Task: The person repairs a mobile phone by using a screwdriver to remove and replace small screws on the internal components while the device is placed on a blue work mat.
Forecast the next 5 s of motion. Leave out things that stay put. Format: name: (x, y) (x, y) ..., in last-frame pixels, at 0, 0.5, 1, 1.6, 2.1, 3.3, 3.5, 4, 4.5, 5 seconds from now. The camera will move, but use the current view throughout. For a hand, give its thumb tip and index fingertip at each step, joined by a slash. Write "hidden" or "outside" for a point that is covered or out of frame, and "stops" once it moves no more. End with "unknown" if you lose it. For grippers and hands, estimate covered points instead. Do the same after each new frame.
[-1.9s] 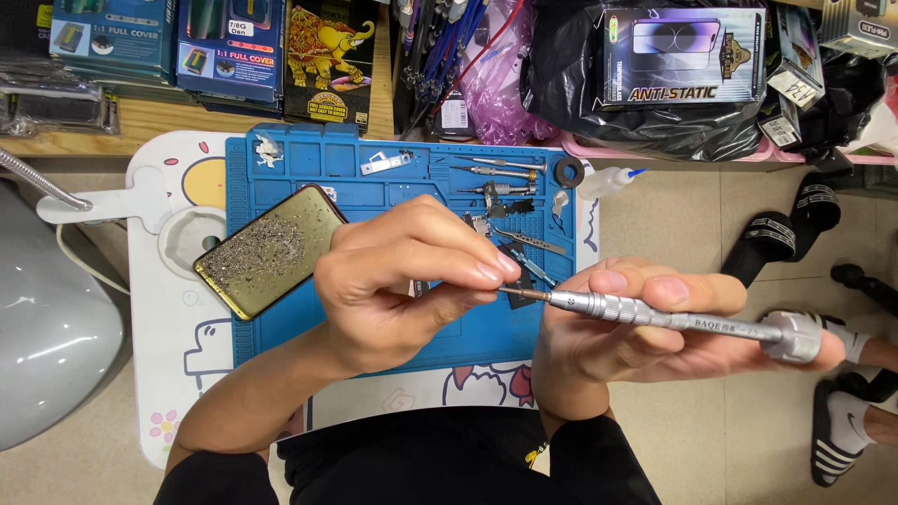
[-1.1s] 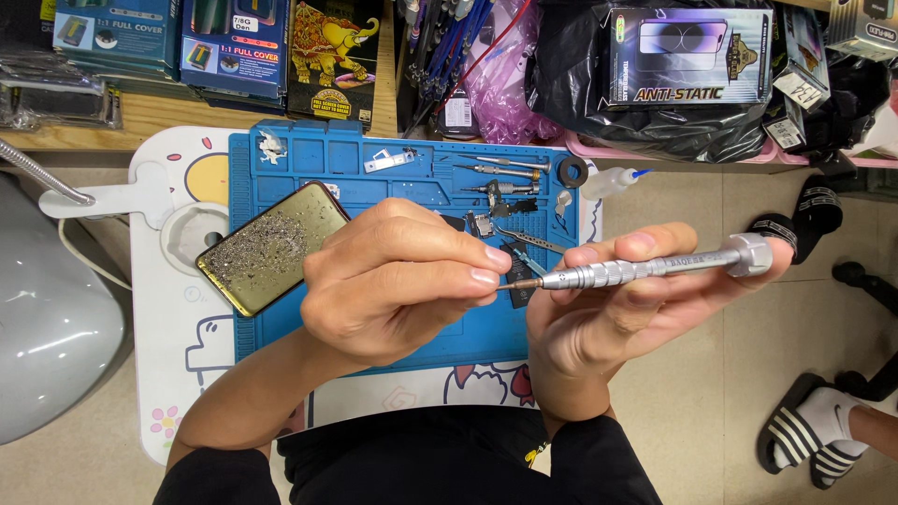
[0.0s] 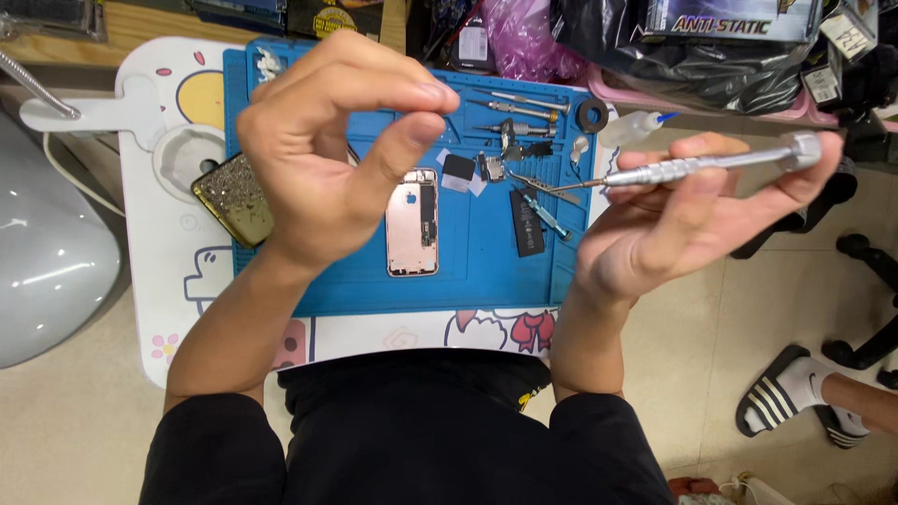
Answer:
silver precision screwdriver: (688, 167) (568, 243) (588, 237) (582, 181) stops
blue precision screwdriver: (543, 215) (543, 215) (543, 215) (543, 215) (545, 218) (436, 257) (440, 255) (465, 256) (506, 266) (524, 278)
left hand: (441, 114)/(437, 107) (396, 270)/(400, 257) (393, 283)/(395, 265) (378, 265)/(394, 259) (380, 257)/(381, 255) (374, 259)/(374, 247) (374, 259)/(374, 247) (405, 267)/(399, 249) (441, 285)/(449, 248) (406, 309)/(409, 297)
right hand: (718, 169)/(823, 149) (579, 235)/(639, 218) (599, 231)/(639, 212) (581, 198)/(577, 179) (560, 233)/(560, 228) (455, 261)/(454, 254) (458, 260)/(457, 252) (493, 261)/(488, 253) (540, 271)/(535, 264) (558, 278)/(549, 275)

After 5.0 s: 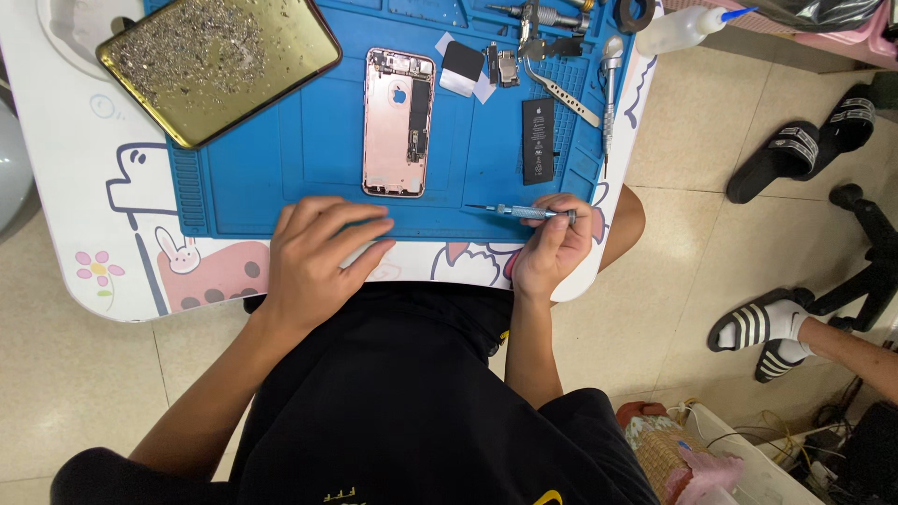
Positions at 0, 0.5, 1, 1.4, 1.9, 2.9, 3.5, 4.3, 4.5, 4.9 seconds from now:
blue precision screwdriver: (523, 212) (466, 229) (498, 225) (510, 225) (511, 222) (839, 103) (815, 159) (756, 175) (761, 169) (763, 171)
left hand: (389, 239)/(392, 226) (376, 238)/(378, 239) (414, 254)/(415, 237) (456, 253)/(454, 209) (444, 223)/(448, 201) outside (545, 100)/(550, 38) (585, 112)/(593, 74) (583, 116)/(594, 81) (591, 109)/(603, 86)
right hand: (565, 214)/(554, 210) (491, 221)/(487, 220) (540, 216)/(524, 216) (562, 228)/(547, 222) (556, 225)/(545, 222) outside outside (873, 236)/outside (892, 218)/outside outside

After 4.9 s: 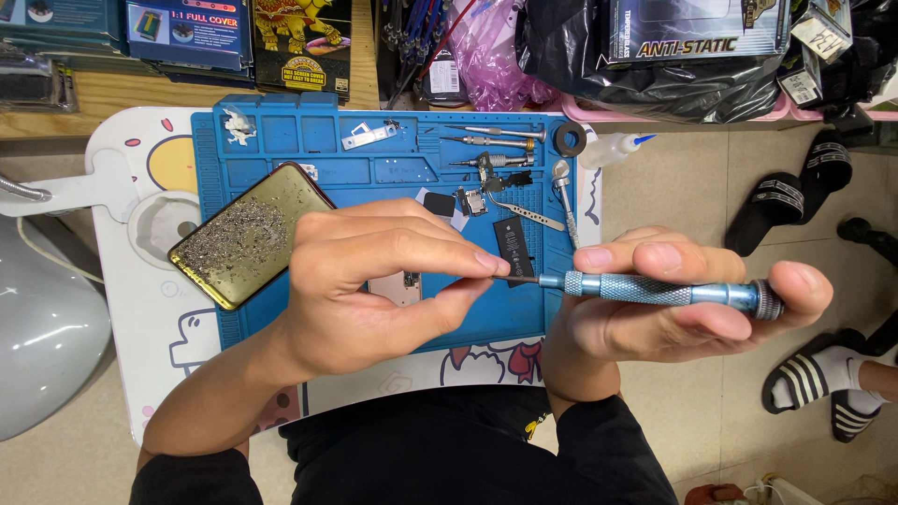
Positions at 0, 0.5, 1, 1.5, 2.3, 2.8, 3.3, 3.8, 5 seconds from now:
blue precision screwdriver: (645, 289) (633, 300) (636, 291) (634, 270) (632, 259) (627, 279) (608, 226) (699, 222) (538, 259)
left hand: (497, 274)/(492, 268) (477, 267)/(467, 269) (470, 277)/(473, 274) (468, 288)/(484, 271) (473, 282)/(489, 268) (450, 288)/(488, 263) (456, 270)/(497, 248) (462, 234)/(478, 221) (451, 132)/(456, 113)
right hand: (741, 328)/(780, 256) (658, 325)/(765, 328) (617, 299)/(776, 330) (603, 274)/(775, 290) (604, 265)/(776, 261) (589, 278)/(768, 317) (585, 238)/(738, 207) (710, 214)/(835, 182) (568, 231)/(574, 216)

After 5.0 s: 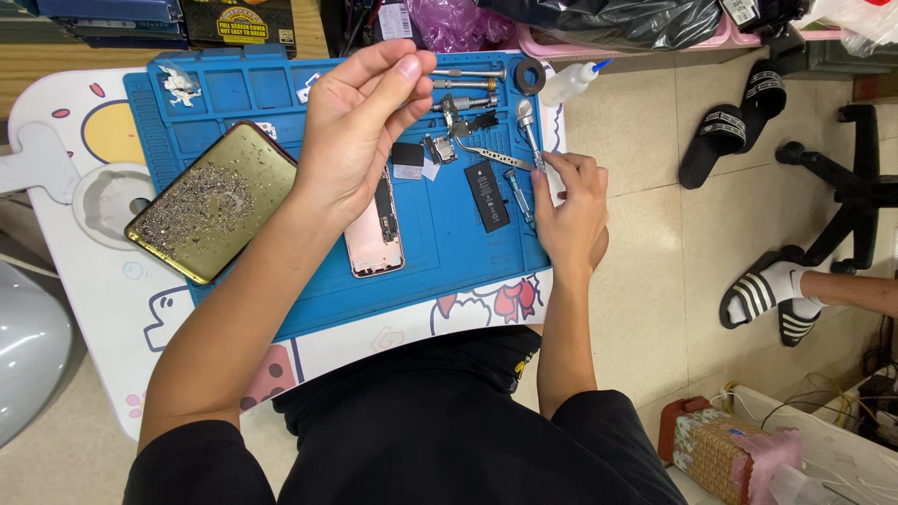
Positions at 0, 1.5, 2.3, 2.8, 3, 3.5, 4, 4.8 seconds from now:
silver precision screwdriver: (536, 150) (561, 154) (639, 138) (646, 152) (649, 181) (641, 233) (640, 225) (633, 205)
tiny screw: hidden hidden (454, 194) (474, 216) (466, 231) (449, 243) (441, 249) (448, 249)
left hand: (415, 68)/(417, 49) (344, 211)/(347, 192) (411, 202)/(410, 169) (425, 217)/(423, 203) (433, 227)/(426, 214) (450, 253)/(430, 222) (444, 266)/(418, 225) (452, 269)/(426, 231)
right hand: (536, 171)/(541, 156) (575, 151)/(581, 142) (618, 159)/(764, 103) (649, 179)/(768, 130) (640, 205)/(776, 170) (616, 261)/(784, 243) (594, 274)/(600, 244) (631, 256)/(597, 228)

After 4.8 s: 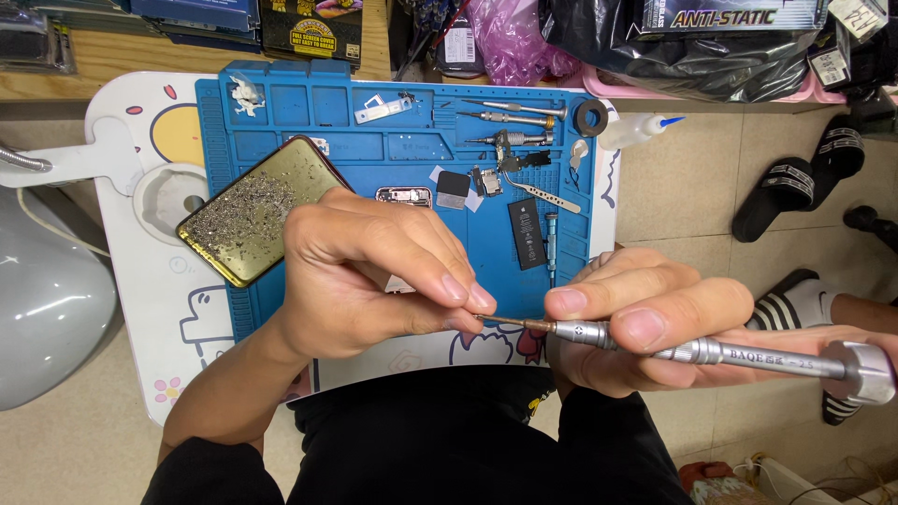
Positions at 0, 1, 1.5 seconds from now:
silver precision screwdriver: (695, 351) (694, 371) (688, 354)
right hand: (676, 359)/(641, 320) (615, 372)/(703, 352) (647, 365)/(785, 330)

